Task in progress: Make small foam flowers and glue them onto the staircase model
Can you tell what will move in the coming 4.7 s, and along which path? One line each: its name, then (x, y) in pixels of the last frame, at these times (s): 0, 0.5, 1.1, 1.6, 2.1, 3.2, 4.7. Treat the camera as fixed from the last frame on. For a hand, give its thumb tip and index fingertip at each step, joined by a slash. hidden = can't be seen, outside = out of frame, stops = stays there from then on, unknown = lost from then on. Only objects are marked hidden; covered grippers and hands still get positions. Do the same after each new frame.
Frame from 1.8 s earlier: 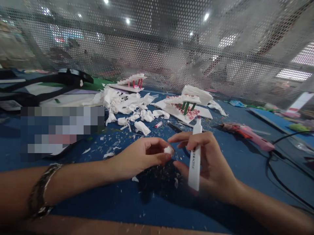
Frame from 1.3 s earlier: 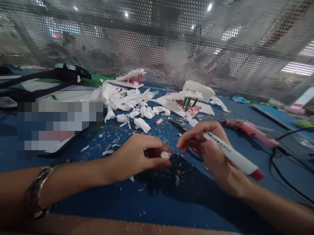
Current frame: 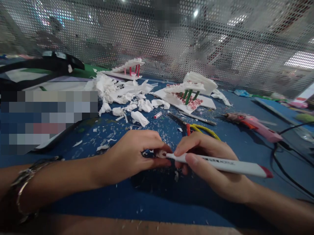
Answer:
white acrylic marker with red end: (221, 164) (225, 171) (228, 176) (229, 176) (227, 167) (226, 173) (234, 176)
left hand: (169, 162)/(168, 160) (170, 161)/(168, 159) (170, 163)/(167, 160) (170, 164)/(172, 161) (164, 159)/(167, 158) (165, 159)/(162, 158) (170, 160)/(180, 149)
right hand: (184, 155)/(179, 159) (183, 156)/(179, 161) (183, 160)/(178, 166) (186, 161)/(181, 168) (189, 158)/(184, 162) (188, 161)/(182, 164) (189, 161)/(185, 160)

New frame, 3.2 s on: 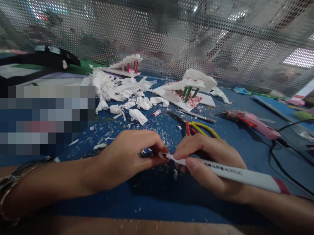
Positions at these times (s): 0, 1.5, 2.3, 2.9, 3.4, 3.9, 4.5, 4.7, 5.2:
white acrylic marker with red end: (227, 172) (235, 175) (231, 176) (236, 173) (233, 173) (237, 178) (238, 181) (239, 176) (226, 186)
left hand: (164, 157)/(161, 157) (169, 158)/(179, 147) (168, 159)/(168, 156) (165, 157)/(167, 160) (166, 159)/(168, 159) (167, 162)/(166, 164) (169, 163)/(162, 167) (169, 164)/(161, 168) (166, 164)/(161, 168)
right hand: (187, 160)/(181, 163) (189, 159)/(184, 159) (188, 163)/(182, 164) (188, 157)/(181, 162) (187, 156)/(180, 163) (187, 162)/(179, 168) (189, 161)/(181, 168) (188, 160)/(181, 167) (182, 165)/(176, 172)

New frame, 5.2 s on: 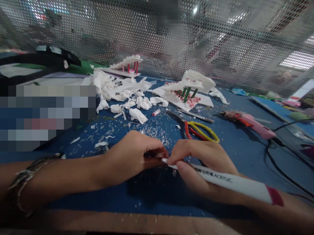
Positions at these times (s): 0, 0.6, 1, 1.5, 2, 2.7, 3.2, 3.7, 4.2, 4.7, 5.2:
white acrylic marker with red end: (221, 180) (233, 181) (221, 182) (224, 180) (237, 178) (263, 144) (240, 137) (219, 145) (213, 143) (214, 144) (214, 145)
small white foam flower: (161, 155) (163, 155) (160, 154) (161, 153) (162, 150) (78, 80) (148, 140) (148, 158) (146, 167) stops
left hand: (165, 161)/(160, 165) (167, 161)/(161, 164) (167, 160)/(162, 163) (166, 160)/(161, 163) (168, 155)/(162, 160) (88, 84)/(91, 91) (150, 140)/(145, 149) (149, 161)/(145, 165) (143, 167)/(144, 169) (143, 168)/(144, 169) (142, 170)/(144, 170)
right hand: (180, 161)/(174, 168) (186, 156)/(176, 164) (183, 157)/(173, 165) (186, 159)/(177, 168) (192, 154)/(182, 163) (215, 129)/(205, 139) (202, 129)/(196, 135) (186, 142)/(182, 144) (182, 141)/(178, 143) (184, 142)/(180, 146) (183, 142)/(179, 146)

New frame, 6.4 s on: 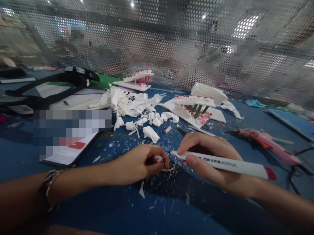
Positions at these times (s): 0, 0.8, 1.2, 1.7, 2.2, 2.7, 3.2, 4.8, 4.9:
white acrylic marker with red end: (223, 164) (199, 165) (199, 162) (203, 158) (203, 165) (204, 165) (198, 163) (197, 159) (197, 159)
small white foam flower: (158, 159) (155, 160) (155, 162) (155, 163) (154, 163) (154, 164) (152, 155) (164, 180) (167, 182)
left hand: (166, 164)/(165, 171) (168, 168)/(151, 173) (171, 169)/(149, 178) (170, 167)/(151, 181) (170, 167)/(151, 181) (172, 169)/(152, 184) (161, 158)/(163, 161) (179, 185)/(166, 188) (181, 196)/(169, 194)
right hand: (185, 158)/(180, 159) (170, 163)/(167, 167) (173, 160)/(170, 166) (176, 154)/(172, 160) (175, 157)/(172, 165) (176, 160)/(173, 168) (186, 157)/(175, 156) (241, 105)/(237, 105) (265, 123)/(272, 129)

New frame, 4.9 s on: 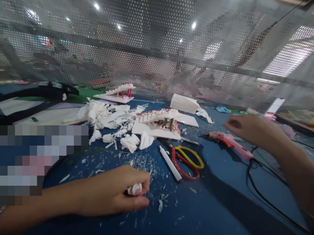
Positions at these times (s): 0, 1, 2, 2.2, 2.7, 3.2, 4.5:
small white foam flower: (135, 189) (140, 171) (138, 169) (137, 166) (134, 156) (136, 152) (137, 155)
pink hot glue gun: (231, 142) (229, 129) (200, 131) (200, 130) (201, 130) (191, 140) (187, 143)
left hand: (147, 201)/(138, 201) (145, 169)/(150, 171) (142, 169)/(146, 168) (141, 168)/(142, 171) (139, 156)/(137, 158) (138, 154)/(137, 152) (136, 155)/(136, 152)
right hand: (221, 125)/(227, 130) (225, 133)/(236, 139) (191, 144)/(210, 143) (192, 144)/(210, 144) (189, 149)/(211, 151) (182, 160)/(203, 161) (189, 158)/(201, 165)

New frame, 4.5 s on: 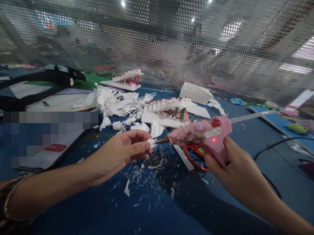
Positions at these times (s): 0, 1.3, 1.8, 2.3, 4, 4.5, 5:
small white foam flower: (151, 144) (182, 119) hidden hidden hidden hidden hidden
pink hot glue gun: (207, 134) (244, 140) stops
left hand: (151, 144)/(150, 141) (182, 124)/(182, 124) (184, 123)/(183, 123) (186, 124)/(183, 124) (183, 122)/(184, 123) (183, 125)/(182, 129) (173, 119)/(182, 123)

